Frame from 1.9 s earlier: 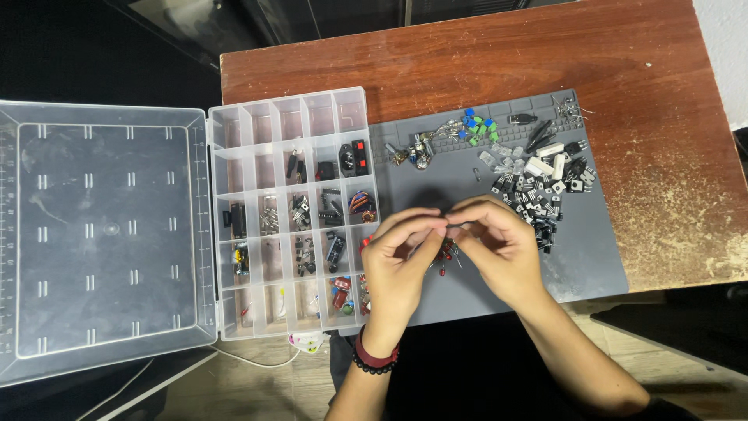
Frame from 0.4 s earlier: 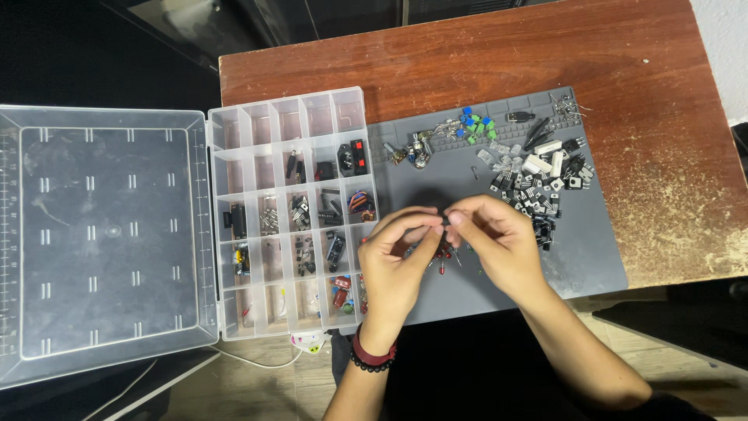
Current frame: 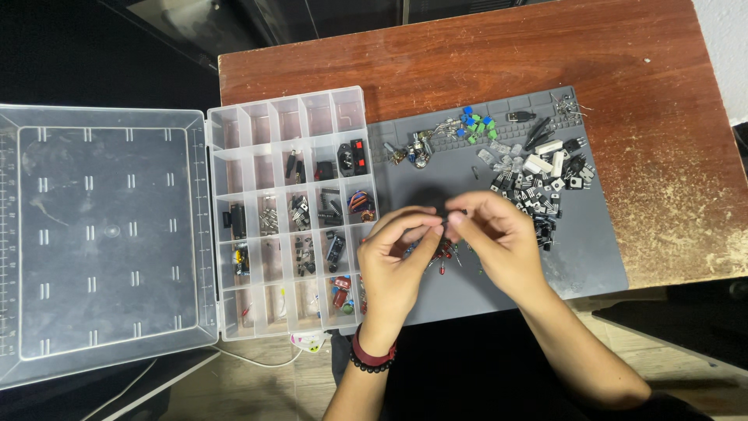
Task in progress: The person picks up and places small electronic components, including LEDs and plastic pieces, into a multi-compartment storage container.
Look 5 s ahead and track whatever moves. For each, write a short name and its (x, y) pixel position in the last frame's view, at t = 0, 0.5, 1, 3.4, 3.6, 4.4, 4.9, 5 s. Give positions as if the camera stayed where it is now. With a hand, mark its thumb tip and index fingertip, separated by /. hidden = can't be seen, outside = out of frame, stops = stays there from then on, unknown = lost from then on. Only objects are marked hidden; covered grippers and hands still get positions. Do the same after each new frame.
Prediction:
black plastic plug sleeve: (445, 220) (435, 221) (428, 224) hidden (436, 301) (446, 217) stops
black connector with metal contacts: (520, 117) (520, 117) (520, 117) (522, 124) (490, 154) (457, 214) (450, 220) (450, 221)
left hand: (441, 227)/(438, 220) (432, 227)/(430, 222) (416, 228)/(412, 216) unknown
right hand: (454, 220)/(449, 204) (439, 228)/(438, 217) (424, 233)/(428, 219) (520, 130)/(516, 109) (484, 165)/(494, 150) (448, 217)/(452, 205) (451, 220)/(448, 227) (452, 218)/(446, 228)

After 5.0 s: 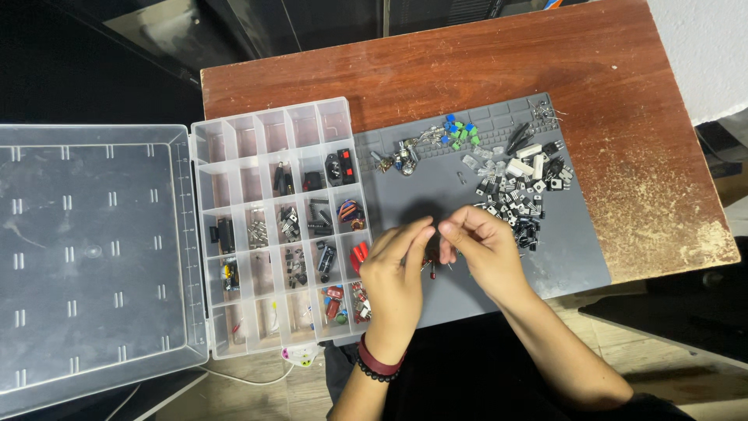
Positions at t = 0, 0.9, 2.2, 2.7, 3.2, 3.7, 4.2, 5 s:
black plastic plug sleeve: (434, 227) (426, 226) (422, 226) (424, 231) (422, 235) (414, 228) (289, 183) (283, 171)
black connector with metal contacts: (439, 226) (433, 228) (428, 228) (430, 230) (426, 232) (416, 224) (293, 177) (279, 168)
left hand: (428, 231)/(432, 222) (414, 236)/(424, 216) (424, 233)/(419, 214) (436, 237)/(434, 231) (436, 245)/(429, 224) (423, 239)/(422, 221) (298, 183)/(289, 183) (352, 194)/(337, 192)
right hand: (442, 223)/(436, 233) (438, 228)/(425, 231) (438, 232)/(425, 236) (433, 243)/(418, 260) (437, 231)/(421, 234) (426, 232)/(412, 242) (444, 222)/(435, 231) (458, 191)/(453, 195)

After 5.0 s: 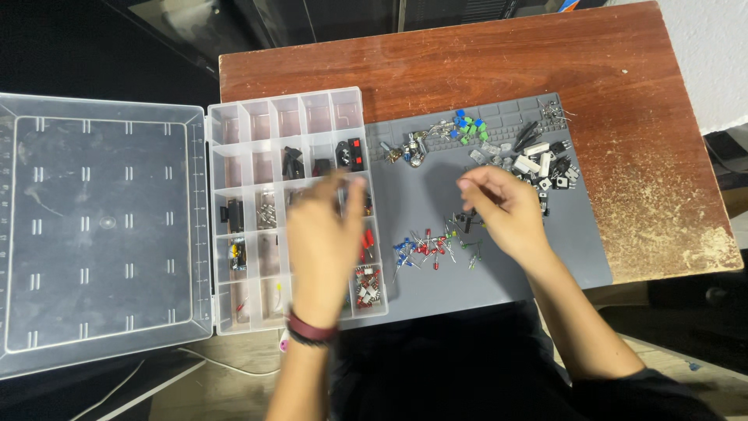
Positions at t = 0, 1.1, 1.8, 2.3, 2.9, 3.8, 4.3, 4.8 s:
small black ribbed plastic piece: hidden (465, 222) (465, 231) (464, 230) (448, 220) stops
left hand: (362, 178)/(346, 177) (443, 232)/(448, 224) (459, 247)/(454, 230) (464, 244)/(456, 224) (446, 225)/(443, 219) (451, 225)/(451, 223) (442, 225)/(441, 219) (439, 223)/(443, 210)
right hand: (464, 184)/(459, 187) (472, 227)/(468, 214) (477, 236)/(475, 229) (473, 227)/(472, 218) (452, 230)/(448, 215) (455, 222)/(449, 219) (450, 222)/(445, 207) (451, 221)/(447, 211)

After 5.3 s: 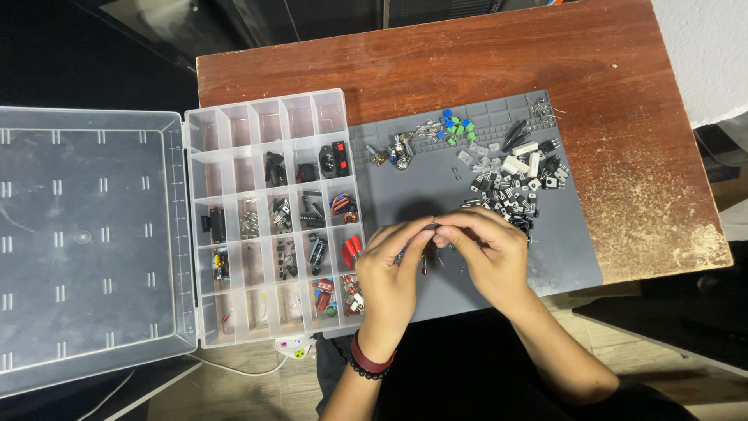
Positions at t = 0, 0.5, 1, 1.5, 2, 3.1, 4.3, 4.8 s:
right hand: (441, 225)/(436, 219) (441, 228)/(439, 216) (442, 228)/(439, 223) (439, 226)/(427, 225) (444, 224)/(427, 234) (431, 227)/(426, 211) (432, 230)/(428, 224) (433, 236)/(431, 226)

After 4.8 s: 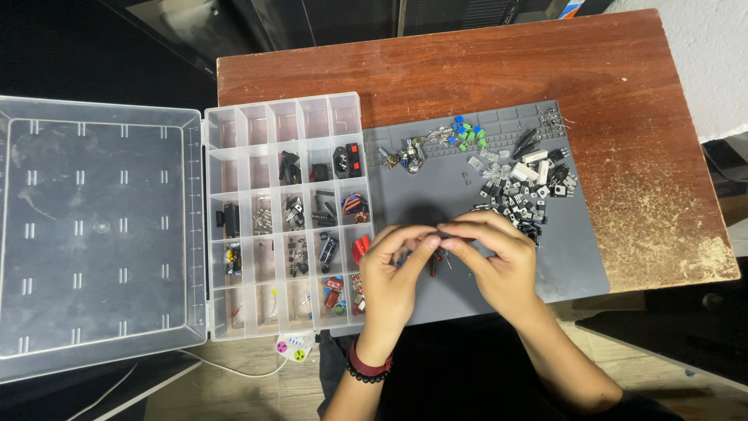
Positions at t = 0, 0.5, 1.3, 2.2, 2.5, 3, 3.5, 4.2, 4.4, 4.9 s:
small black ribbed plastic piece: (442, 235) (440, 239) (440, 238) (439, 234) (358, 213) (318, 208) hidden hidden hidden hidden
metal potentiometer: (413, 165) (413, 165) (413, 165) (413, 165) (413, 165) (413, 165) (413, 165) (414, 173) (430, 189) (435, 219)
left hand: (438, 239)/(434, 226) (443, 245)/(440, 227) (442, 244)/(438, 227) (435, 241)/(434, 225) (363, 219)/(355, 215) (321, 216)/(312, 206) (345, 203)/(337, 193) (392, 202)/(389, 187) (414, 208)/(408, 181) (431, 226)/(434, 205)
right hand: (444, 237)/(443, 227) (450, 235)/(441, 236) (448, 236)/(444, 229) (446, 232)/(437, 245) (457, 222)/(452, 230) (474, 208)/(475, 214) (476, 186)/(478, 181) (426, 173)/(421, 168) (439, 187)/(435, 178) (444, 219)/(439, 211)

